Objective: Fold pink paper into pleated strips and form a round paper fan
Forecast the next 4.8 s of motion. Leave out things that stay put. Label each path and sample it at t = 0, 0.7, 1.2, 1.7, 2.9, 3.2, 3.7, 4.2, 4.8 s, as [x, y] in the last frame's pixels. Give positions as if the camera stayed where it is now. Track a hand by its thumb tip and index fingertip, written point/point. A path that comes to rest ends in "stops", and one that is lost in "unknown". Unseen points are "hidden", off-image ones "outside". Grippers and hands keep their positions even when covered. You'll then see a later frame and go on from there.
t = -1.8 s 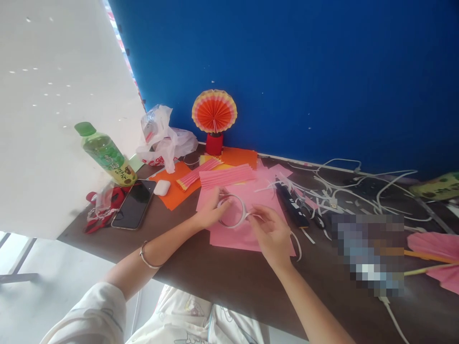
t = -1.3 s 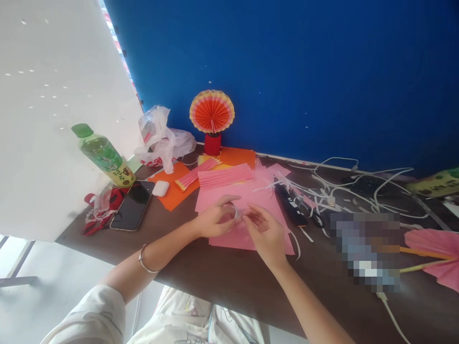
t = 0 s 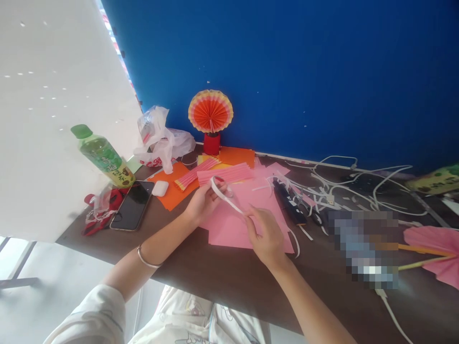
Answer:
white tape roll: [219, 188] [210, 190] [206, 191] [207, 192] [216, 197] [211, 198] [189, 189] [189, 194] [189, 197]
white tape strip: [234, 205] [250, 201] [267, 191] [268, 192] [264, 198] [259, 194] [232, 185] stops
left hand: [213, 181]/[219, 182] [201, 180]/[197, 181] [198, 174]/[194, 183] [200, 174]/[191, 186] [221, 201]/[216, 205] [218, 202]/[215, 202] [201, 196]/[198, 194] [200, 199]/[197, 197] [200, 202]/[199, 198]
right hand: [248, 218]/[243, 205] [285, 201]/[292, 194] [308, 196]/[316, 193] [310, 196]/[318, 192] [322, 196]/[336, 197] [304, 195]/[317, 194] [267, 182]/[267, 183] [261, 181]/[260, 181] [261, 179]/[258, 179]

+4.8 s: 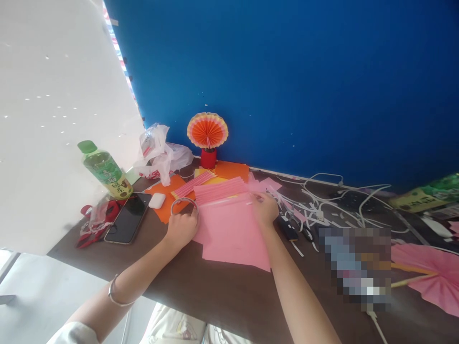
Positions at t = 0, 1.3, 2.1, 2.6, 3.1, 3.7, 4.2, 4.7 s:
white tape roll: [184, 209] [181, 198] [197, 206] [199, 206] [186, 187] [219, 159] [229, 161] [237, 168]
white tape strip: [224, 200] [221, 194] [240, 191] [245, 191] [237, 199] [256, 207] [282, 197] [289, 199]
black utility knife: [286, 226] [286, 226] [286, 226] [286, 226] [286, 226] [284, 211] [279, 218] [269, 232]
left hand: [195, 215]/[194, 210] [192, 208]/[192, 205] [193, 208]/[199, 211] [196, 210]/[200, 213] [193, 199]/[196, 198] [223, 165]/[229, 170] [233, 166]/[231, 172] [239, 181]/[246, 182]
right hand: [253, 193]/[251, 193] [254, 185]/[253, 186] [278, 173]/[284, 170] [282, 173]/[289, 172] [279, 207]/[282, 206] [290, 222]/[290, 219] unknown

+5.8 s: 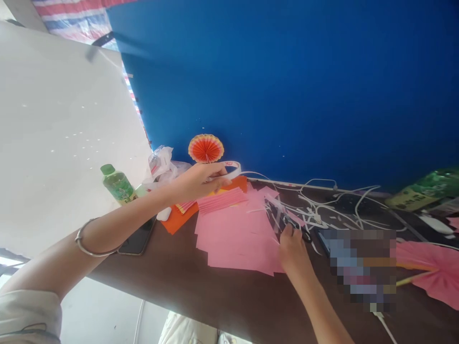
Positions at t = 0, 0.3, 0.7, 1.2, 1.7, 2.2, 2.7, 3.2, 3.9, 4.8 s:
white tape roll: [227, 171] [229, 180] [230, 185] [213, 182] [211, 193] [217, 196] [207, 194] [184, 198] stops
white tape strip: [277, 194] [271, 211] [263, 221] [259, 204] [259, 246] [269, 274] [257, 270] [246, 252] [293, 253] [283, 249]
pleated pink paper: [222, 200] [222, 200] [222, 200] [222, 200] [222, 200] [222, 200] [222, 200] [222, 200] [223, 201] [244, 199]
left hand: [229, 179]/[222, 185] [232, 189]/[223, 194] [233, 200]/[224, 202] [222, 197]/[216, 199] [223, 205]/[218, 204] [229, 210]/[223, 216] [216, 202]/[217, 209] [183, 205]/[187, 208] [238, 204]/[232, 192] [245, 186]/[249, 172]
right hand: [284, 238]/[283, 225] [286, 212]/[285, 205] [257, 198]/[258, 201] [266, 207]/[265, 212] [254, 216]/[253, 220] [249, 222]/[249, 226] [246, 228]/[247, 231] [262, 214]/[263, 220] [321, 229]/[316, 231] [295, 213]/[296, 216]

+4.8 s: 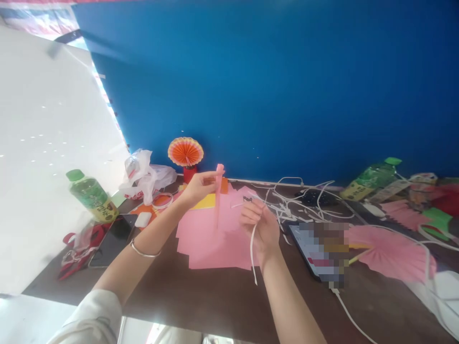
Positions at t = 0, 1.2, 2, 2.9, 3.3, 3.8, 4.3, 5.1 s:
white tape strip: [252, 241] [214, 192] [215, 186] [219, 188] [219, 188] [222, 190] [222, 193] [221, 196]
pleated pink paper: [218, 197] [195, 169] stops
left hand: [221, 185]/[225, 171] [217, 166]/[212, 160] [211, 161]/[215, 162] [213, 162]/[218, 163] [213, 161]/[218, 163] [208, 159]/[211, 161] [209, 160]/[213, 163] [209, 159]/[207, 160]
right hand: [261, 207]/[263, 209] [214, 164]/[214, 170] [212, 164]/[215, 171] [214, 164]/[215, 172] [213, 163]/[216, 172] [210, 167]/[213, 172] [209, 167]/[215, 173] [210, 173]/[214, 176]

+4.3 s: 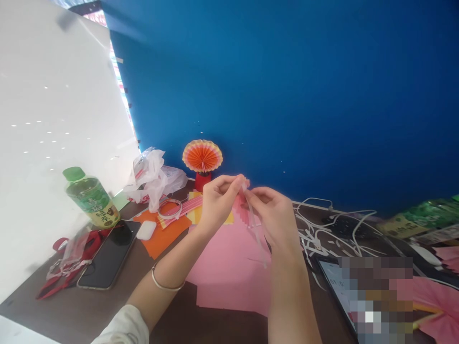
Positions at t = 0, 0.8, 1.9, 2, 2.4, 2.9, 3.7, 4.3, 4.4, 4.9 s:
white tape strip: [255, 226] [254, 229] [241, 196] [241, 196] [242, 196] [241, 191] [240, 180] [236, 184] [235, 185] [238, 174]
pleated pink paper: [243, 204] [244, 208] [239, 192] [239, 192] [240, 192] [238, 187] [237, 178] [232, 180] [232, 179] [233, 169]
left hand: [242, 177]/[245, 181] [242, 177]/[237, 176] [236, 172]/[240, 169] [236, 172]/[241, 169] [237, 172]/[244, 172] [237, 175]/[240, 172] [250, 183]/[250, 183] [241, 180]/[241, 184] [241, 180]/[242, 184] [252, 192]/[250, 190]

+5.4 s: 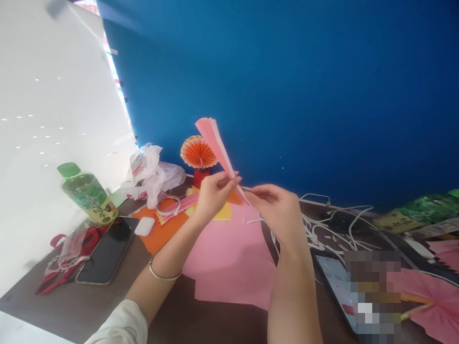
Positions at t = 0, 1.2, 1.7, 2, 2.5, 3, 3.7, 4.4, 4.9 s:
white tape strip: [231, 170] [229, 158] [225, 155] [224, 155] [224, 166] [226, 162] [220, 154] [233, 166] [219, 158]
pleated pink paper: [223, 160] [220, 157] [223, 153] [222, 152] [221, 163] [219, 159] [213, 158] [227, 170] [217, 166]
left hand: [242, 178]/[242, 176] [248, 183]/[246, 178] [240, 176]/[238, 171] [243, 175]/[239, 171] [236, 171]/[234, 170] [240, 172]/[232, 172] [248, 179]/[236, 174] [254, 186]/[247, 182] [251, 180]/[241, 176]
right hand: [244, 191]/[248, 193] [247, 190]/[246, 194] [247, 186]/[245, 194] [241, 188]/[243, 194] [255, 198]/[254, 187] [254, 194]/[252, 190] [258, 192]/[254, 183] [261, 201]/[258, 197] [268, 192]/[260, 193]

